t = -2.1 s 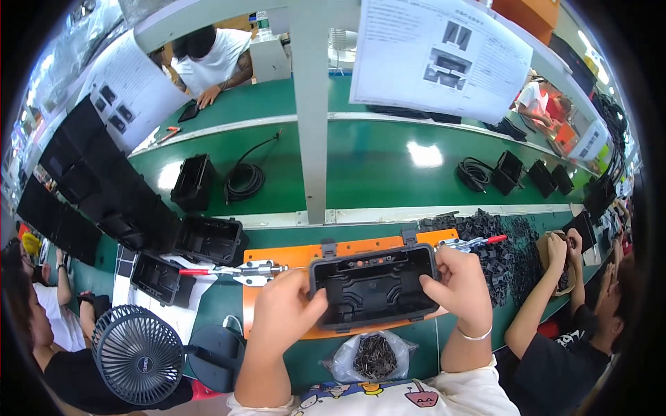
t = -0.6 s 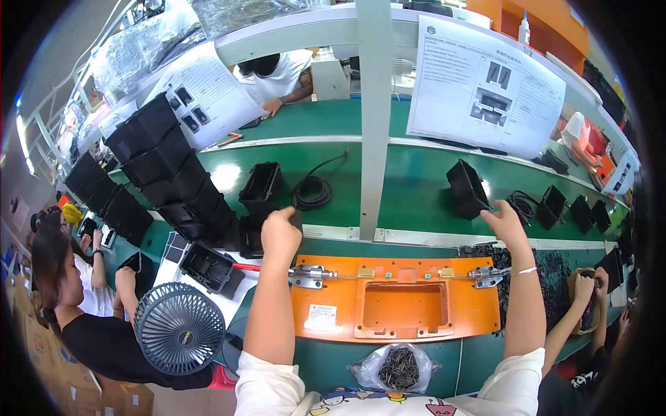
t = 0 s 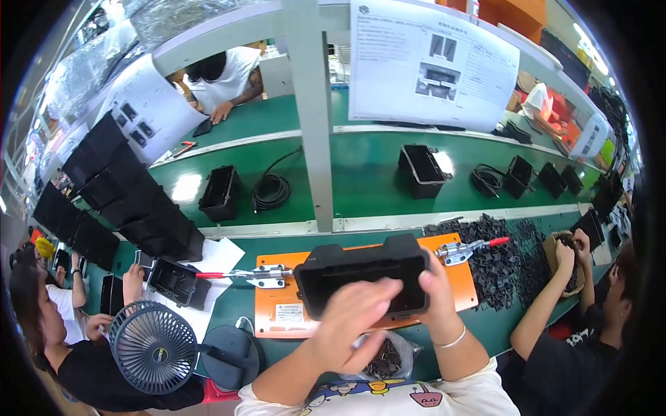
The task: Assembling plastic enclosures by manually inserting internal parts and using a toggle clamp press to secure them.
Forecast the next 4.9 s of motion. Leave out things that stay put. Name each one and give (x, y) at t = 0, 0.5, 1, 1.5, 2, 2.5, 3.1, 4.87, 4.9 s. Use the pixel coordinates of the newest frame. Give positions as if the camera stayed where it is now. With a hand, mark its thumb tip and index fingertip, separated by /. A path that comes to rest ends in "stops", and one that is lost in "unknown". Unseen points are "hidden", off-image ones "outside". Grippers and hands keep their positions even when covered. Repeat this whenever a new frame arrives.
black plastic enclosure: (362, 277) (377, 290) (387, 281) (391, 289) (387, 289) (385, 289) stops
small black plastic latch: hidden hidden hidden hidden hidden hidden (442, 284) (401, 257) (408, 249)
left hand: (379, 329)/(370, 288) (324, 301)/(323, 271) (322, 284)/(335, 266) (338, 291)/(347, 278) (337, 291)/(342, 285) (338, 290)/(342, 284) (406, 311)/(406, 291) (357, 294)/(357, 286) (361, 292)/(360, 285)
right hand: (422, 275)/(406, 244) (423, 284)/(421, 256) (420, 276)/(406, 270) (433, 282)/(433, 271) (476, 283)/(481, 274) (476, 283)/(481, 277) (445, 290)/(453, 278) (401, 264)/(404, 257) (405, 256)/(408, 248)

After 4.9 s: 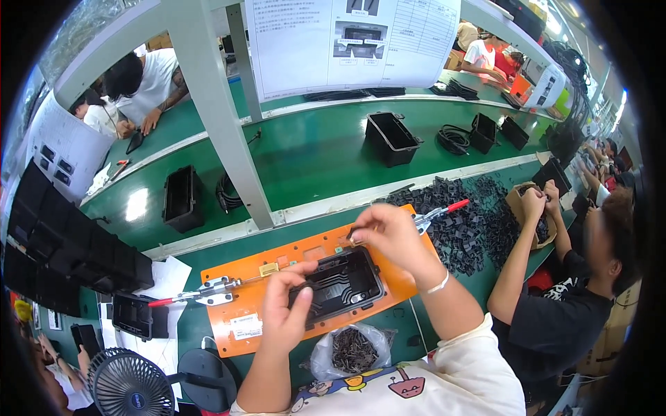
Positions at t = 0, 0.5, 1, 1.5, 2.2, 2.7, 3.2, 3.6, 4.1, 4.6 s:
small black plastic latch: (302, 285) (301, 286) (300, 287) (281, 260) stops
thin metal pin: hidden hidden hidden hidden hidden hidden hidden hidden (347, 333) (360, 242)
left hand: (309, 293)/(306, 286) (317, 290)/(314, 283) (308, 286)/(303, 280) (279, 257)/(275, 253) (279, 260)/(272, 260) (283, 260)/(279, 244) (353, 354)/(351, 349) (351, 356)/(352, 353) (349, 340)/(345, 337) (271, 291)/(268, 288)
right hand: (351, 242)/(353, 233) (343, 240)/(345, 232) (344, 242)/(343, 223) (345, 307)/(356, 301) (343, 306)/(360, 303) (344, 299)/(348, 278) (343, 293)/(350, 242) (355, 294)/(361, 251) (358, 350)/(352, 332) (369, 241)/(369, 236)

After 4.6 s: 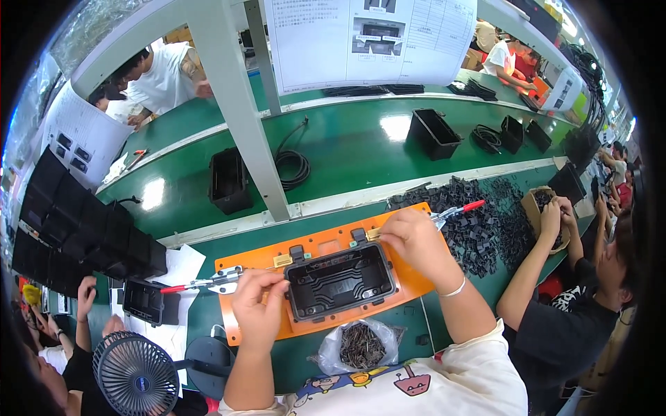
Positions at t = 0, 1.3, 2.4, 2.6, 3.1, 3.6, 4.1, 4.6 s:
red-handled toggle clamp: (447, 215) (436, 219) (417, 226) (437, 219) stops
left hand: (284, 283)/(281, 279) (358, 256)/(348, 241) (353, 255)/(340, 243) (232, 267)/(220, 261) (162, 290)/(165, 285) (143, 276)/(139, 275) (260, 243)/(253, 263) (161, 259)/(169, 265)
right hand: (385, 237)/(384, 232) (488, 199)/(480, 200) (424, 193)/(412, 182) (491, 165)/(497, 153) (301, 253)/(300, 235) (302, 259)/(304, 244) (300, 259)/(304, 245) (302, 252)/(306, 248)

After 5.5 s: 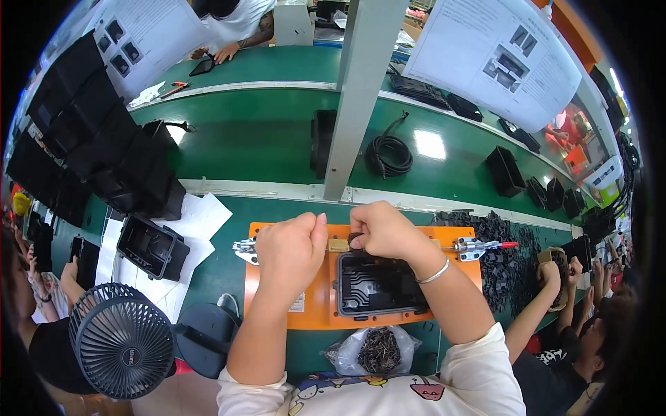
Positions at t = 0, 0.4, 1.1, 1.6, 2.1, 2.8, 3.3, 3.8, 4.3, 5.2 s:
black plastic enclosure: (382, 284) (382, 284) (401, 283) (406, 286) (406, 285) (483, 171) (501, 167) stops
black plastic enclosure: (323, 144) (323, 144) (323, 144) (323, 144) (323, 144) (323, 144) (323, 144) (412, 159) (430, 308) (404, 273)
red-handled toggle clamp: (248, 249) (267, 244) (246, 247) stops
small black plastic latch: hidden hidden (430, 225) (442, 239) (433, 267) hidden hidden hidden hidden hidden
left hand: (325, 218)/(308, 239) (245, 209)/(238, 209) (345, 293)/(324, 286) (337, 304)/(313, 302) (328, 272)/(308, 267) (361, 295)/(347, 265) (362, 304)/(347, 268) (366, 304)/(355, 262) (363, 330)/(366, 234) (370, 321)/(337, 290)
right hand: (355, 243)/(362, 232) (369, 226)/(379, 215) (441, 274)/(452, 271) (443, 281)/(450, 277) (431, 320)/(464, 322) (495, 180)/(495, 187) (383, 185)/(380, 161) (419, 163)/(424, 158) (461, 320)/(469, 314) (434, 272)/(435, 240)

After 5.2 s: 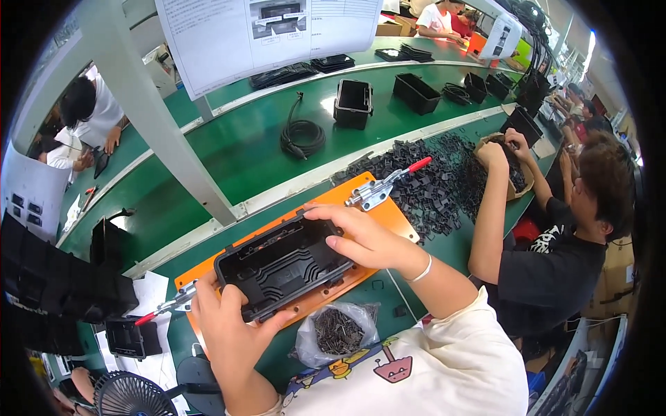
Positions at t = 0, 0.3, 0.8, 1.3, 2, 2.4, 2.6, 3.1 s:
black plastic enclosure: (283, 265) (295, 268) stops
small black plastic latch: hidden hidden hidden hidden hidden (381, 306) (335, 306) (308, 296)
left hand: (291, 317)/(242, 305) (298, 323)/(252, 303) (297, 325)/(258, 283) (287, 322)/(244, 284) (286, 317)/(246, 279) (317, 335)/(296, 309) (340, 323)/(325, 311) (314, 301)/(308, 291)
right hand: (331, 243)/(312, 215) (339, 240)/(324, 211) (380, 291)/(385, 284) (450, 223)/(451, 220) (392, 321)/(397, 302) (374, 327)/(369, 309) (338, 316)/(315, 290) (327, 296)/(317, 290)

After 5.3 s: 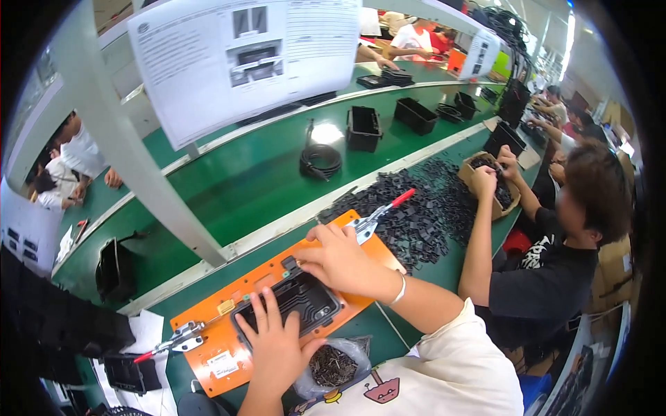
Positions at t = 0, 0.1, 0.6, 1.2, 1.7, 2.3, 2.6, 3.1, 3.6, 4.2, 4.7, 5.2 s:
small black plastic latch: hidden hidden hidden (304, 332) (266, 313) (244, 294) (242, 293) (236, 296) stops
left hand: (323, 341)/(294, 318) (320, 342)/(291, 319) (320, 341)/(292, 319) (314, 337)/(300, 323) (267, 328)/(260, 331) (257, 326)/(242, 336) (256, 327)/(240, 337) (332, 378)/(326, 377) (327, 372)/(326, 370) (328, 371)/(327, 370) (329, 372)/(328, 367) (226, 308)/(222, 308)
right hand: (308, 269)/(301, 255) (350, 246)/(351, 233) (395, 219)/(397, 218) (314, 337)/(308, 329) (270, 310)/(268, 302) (244, 293)/(246, 282) (240, 293)/(236, 276) (355, 368)/(356, 363) (347, 357)/(342, 354) (314, 258)/(304, 250) (320, 267)/(308, 250) (280, 301)/(263, 284)

